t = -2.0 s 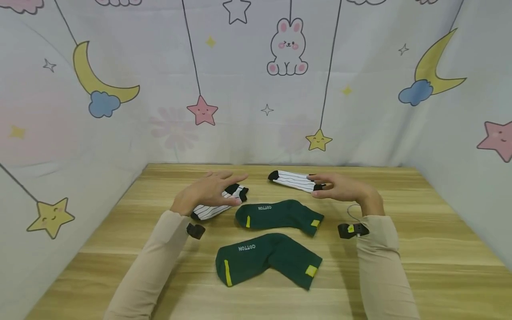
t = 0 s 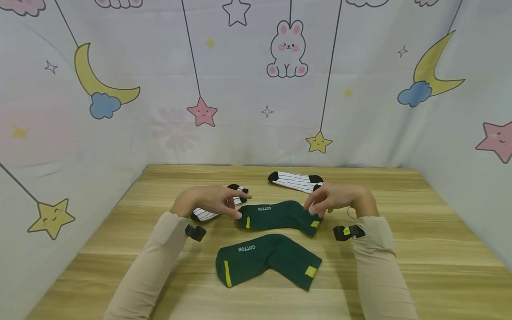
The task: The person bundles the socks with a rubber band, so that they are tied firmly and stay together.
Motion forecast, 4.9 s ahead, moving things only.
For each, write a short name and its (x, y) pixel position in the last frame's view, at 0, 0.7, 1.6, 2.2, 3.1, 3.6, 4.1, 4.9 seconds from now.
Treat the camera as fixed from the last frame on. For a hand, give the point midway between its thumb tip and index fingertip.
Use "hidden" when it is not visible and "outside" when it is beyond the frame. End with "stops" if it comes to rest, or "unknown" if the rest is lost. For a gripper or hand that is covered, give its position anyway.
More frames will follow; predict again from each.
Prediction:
dark green sock with yellow marks: (270, 252) (270, 252) (270, 252) (270, 252) (271, 255) (270, 254) (274, 250) (280, 231)
left hand: (242, 206) (243, 220) (241, 237) (241, 241) (240, 244) (238, 245) (239, 243) (241, 242)
right hand: (303, 209) (295, 219) (285, 231) (282, 238) (280, 239) (280, 239) (285, 230) (286, 211)

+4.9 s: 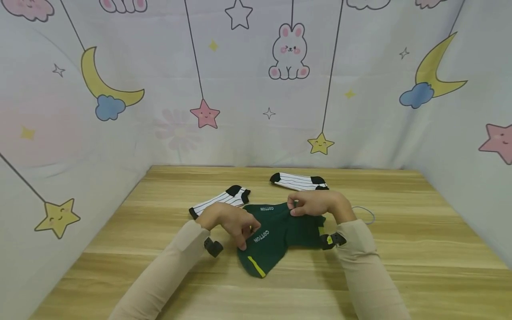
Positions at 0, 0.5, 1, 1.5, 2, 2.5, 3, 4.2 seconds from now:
dark green sock with yellow marks: (282, 231) (282, 228) (283, 225) (283, 224) (284, 222) (287, 219) (287, 214) (287, 203)
left hand: (243, 242) (244, 237) (244, 231) (240, 224) (243, 221) (246, 216) (249, 207) (246, 201)
right hand: (287, 212) (290, 209) (293, 207) (299, 214) (308, 214) (307, 208) (309, 205) (310, 194)

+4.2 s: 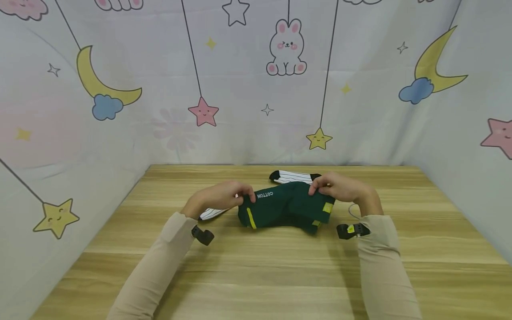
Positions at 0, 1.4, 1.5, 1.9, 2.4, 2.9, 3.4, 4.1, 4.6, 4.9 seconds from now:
dark green sock with yellow marks: (286, 201) (282, 208) (282, 209) (279, 212) (279, 212) (279, 211) (278, 210) (278, 208) stops
left hand: (245, 199) (241, 198) (241, 198) (244, 205) (242, 210) stops
right hand: (309, 192) (307, 201) (308, 203) (307, 209) (305, 217) (304, 213) (305, 212) (303, 207) stops

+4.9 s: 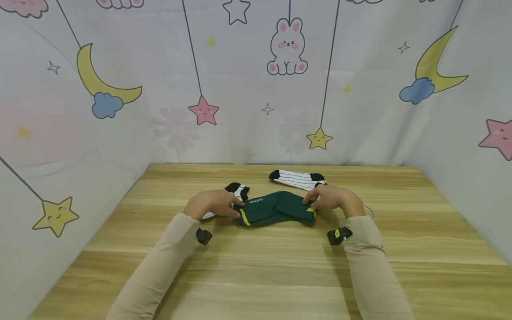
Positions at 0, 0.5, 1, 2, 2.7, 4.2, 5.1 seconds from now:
dark green sock with yellow marks: (276, 206) (275, 206) (274, 207) (273, 208) (265, 214) stops
left hand: (238, 211) (237, 210) (237, 209) (235, 209) (233, 207) (222, 204) (215, 204)
right hand: (302, 205) (300, 203) (299, 201) (291, 191) (282, 188) (260, 194) (245, 195)

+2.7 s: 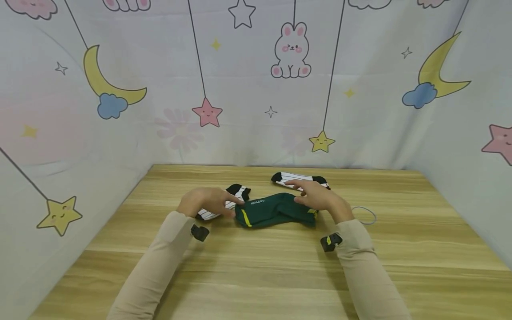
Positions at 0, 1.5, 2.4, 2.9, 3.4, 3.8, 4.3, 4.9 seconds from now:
dark green sock with yellow marks: (278, 208) (278, 208) (278, 208) (278, 208) (278, 208) (278, 208) (275, 225) (280, 224)
white striped sock with black toe and heel: (213, 212) (213, 212) (213, 212) (226, 198) (224, 200) (221, 200) (226, 203) (225, 204)
left hand: (235, 209) (225, 205) (217, 206) (215, 207) (210, 210) (211, 212) (214, 209) (205, 211)
right hand: (285, 190) (262, 196) (248, 197) (244, 203) (244, 207) (244, 207) stops

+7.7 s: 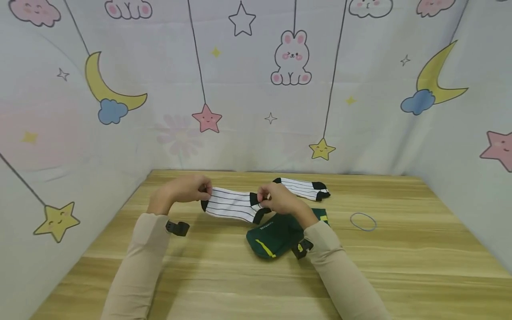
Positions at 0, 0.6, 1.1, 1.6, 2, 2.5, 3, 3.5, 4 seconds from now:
white striped sock with black toe and heel: (234, 204) (243, 202) (253, 202) (256, 202) (260, 202) (270, 203) (276, 204) (282, 207) (287, 211)
left hand: (206, 196) (214, 192) (220, 197) (226, 196) (229, 198) (238, 201) (243, 205) (248, 211) (251, 218)
right hand: (256, 202) (270, 199) (277, 196) (280, 194) (281, 194) (291, 192) (297, 191) (301, 189) (304, 191)

